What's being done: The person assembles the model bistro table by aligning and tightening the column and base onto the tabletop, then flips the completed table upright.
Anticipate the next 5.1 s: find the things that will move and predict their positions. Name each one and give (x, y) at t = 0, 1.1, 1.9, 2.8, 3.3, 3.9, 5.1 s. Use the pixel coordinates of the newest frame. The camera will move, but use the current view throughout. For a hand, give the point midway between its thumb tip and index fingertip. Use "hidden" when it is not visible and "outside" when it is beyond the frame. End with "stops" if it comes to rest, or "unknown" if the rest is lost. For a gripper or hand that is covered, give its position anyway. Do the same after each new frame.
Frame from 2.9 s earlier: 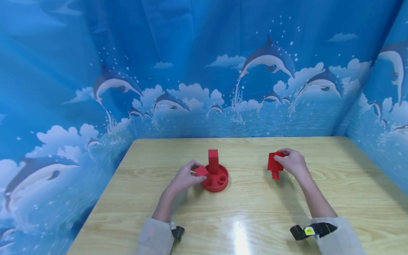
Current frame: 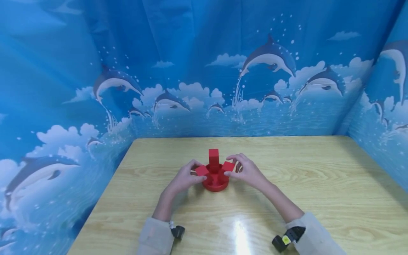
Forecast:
right hand: (225, 167) (219, 171) (213, 167) (225, 164) (229, 168) (226, 170) (225, 172)

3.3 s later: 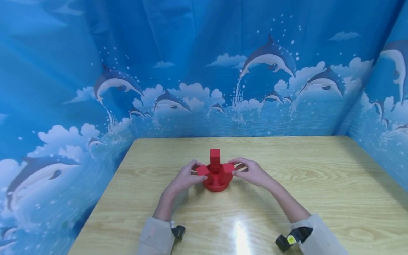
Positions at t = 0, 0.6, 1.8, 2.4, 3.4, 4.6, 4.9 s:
red block leg with threaded end: (227, 171) (227, 173) (226, 173) (227, 173) (238, 170) (250, 163) (251, 164)
red round model tabletop with legs: (216, 179) (216, 179) (216, 180) (216, 179) (226, 180) (234, 174) (235, 172)
left hand: (205, 172) (205, 172) (205, 172) (205, 174) (215, 169) (221, 167) (222, 163)
right hand: (229, 168) (226, 170) (225, 172) (225, 172) (240, 162) (245, 160) (246, 163)

